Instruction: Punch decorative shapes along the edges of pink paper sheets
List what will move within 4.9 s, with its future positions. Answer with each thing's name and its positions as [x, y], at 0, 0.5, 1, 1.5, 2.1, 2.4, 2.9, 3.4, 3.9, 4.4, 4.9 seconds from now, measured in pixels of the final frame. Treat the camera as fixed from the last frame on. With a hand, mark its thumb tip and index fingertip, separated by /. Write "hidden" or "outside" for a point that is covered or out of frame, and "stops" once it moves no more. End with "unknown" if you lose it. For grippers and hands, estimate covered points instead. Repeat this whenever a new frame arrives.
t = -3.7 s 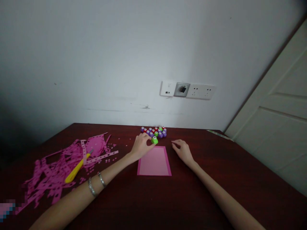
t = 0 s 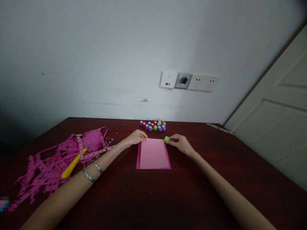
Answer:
left hand: [147, 140]/[148, 140] [147, 140]/[149, 140] [147, 140]/[148, 140] [147, 140]/[149, 140] [147, 139]/[148, 139] [147, 139]/[148, 139] [147, 139]/[148, 139] [148, 141]/[149, 142] [152, 142]/[152, 138] [161, 158]/[158, 145] [159, 149]/[158, 143]

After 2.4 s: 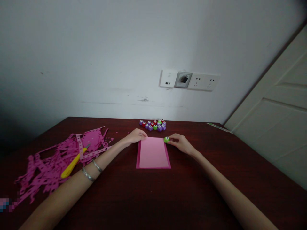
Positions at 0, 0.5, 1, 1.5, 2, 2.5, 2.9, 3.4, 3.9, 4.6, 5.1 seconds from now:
left hand: [147, 139]/[148, 139] [147, 138]/[148, 139] [148, 140]/[149, 141] [152, 142]/[151, 138] [161, 157]/[158, 145] [159, 148]/[158, 143] [156, 135]/[156, 140] [159, 137]/[157, 144] [166, 135]/[160, 144] [169, 139]/[160, 144] [168, 139]/[159, 143]
right hand: [168, 142]/[166, 139] [168, 142]/[166, 140] [166, 143]/[164, 142] [166, 144]/[163, 141] [166, 144]/[164, 142] [167, 140]/[168, 139] [165, 137]/[170, 147] [161, 136]/[169, 146] [161, 139]/[168, 146] [160, 141]/[168, 146] [161, 142]/[169, 146]

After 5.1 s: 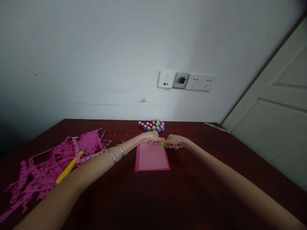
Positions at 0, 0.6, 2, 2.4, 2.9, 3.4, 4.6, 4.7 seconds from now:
green craft punch: [163, 144] [162, 144] [172, 141] stops
purple craft punch: [140, 124] [140, 124] [140, 124] [140, 124] [140, 124] [139, 124] [144, 128] [148, 134]
left hand: [167, 140]/[158, 144] [160, 157]/[155, 150] [160, 157]/[155, 150] [159, 157]/[154, 150] [140, 126]/[139, 125] [140, 126]/[139, 127] [144, 132]/[144, 130] [146, 138]/[147, 136]
right hand: [160, 144]/[169, 147] [161, 138]/[167, 144] [174, 143]/[171, 139] [179, 138]/[176, 137] stops

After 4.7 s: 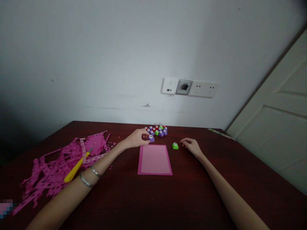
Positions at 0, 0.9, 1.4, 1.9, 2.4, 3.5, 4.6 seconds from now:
purple craft punch: [151, 138] [160, 149] [171, 149] stops
left hand: [150, 142]/[150, 139] [158, 153]/[161, 150] [148, 149]/[148, 147] [148, 153]/[147, 146] [148, 153]/[146, 145] [148, 146]/[144, 148] [148, 147]/[145, 148]
right hand: [184, 143]/[181, 143] [163, 153]/[162, 150] [172, 153]/[172, 152] stops

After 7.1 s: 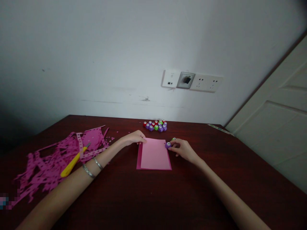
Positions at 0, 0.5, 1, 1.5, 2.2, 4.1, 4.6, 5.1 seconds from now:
left hand: [146, 143]/[144, 144] [147, 143]/[144, 145] [150, 147]/[146, 143] [149, 146]/[148, 141] [163, 137]/[158, 146] [171, 146]/[161, 151] [168, 144]/[159, 145] [157, 160]/[153, 148]
right hand: [169, 148]/[168, 146] [167, 149]/[166, 146] [167, 149]/[166, 146] [169, 146]/[169, 144] [164, 144]/[172, 152] [164, 147]/[172, 149] [164, 146]/[173, 150] [168, 147]/[172, 147]

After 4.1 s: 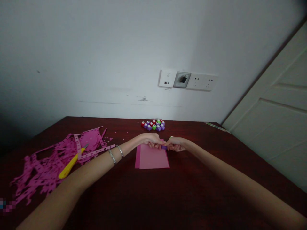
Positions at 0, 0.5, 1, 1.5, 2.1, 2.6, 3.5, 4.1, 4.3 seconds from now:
left hand: [168, 144]/[159, 150] [165, 143]/[157, 144] [155, 158]/[151, 147] [151, 162]/[150, 149] [151, 162]/[150, 149] [151, 162]/[150, 149] [152, 159]/[150, 149] [140, 125]/[140, 124] [143, 126]/[142, 126]
right hand: [162, 146]/[170, 147] [161, 145]/[171, 149] [166, 146]/[169, 146] [166, 149]/[162, 142] [165, 149]/[163, 143] [167, 149]/[166, 143] [176, 142]/[177, 144] [181, 138]/[186, 145] [181, 138]/[186, 145]

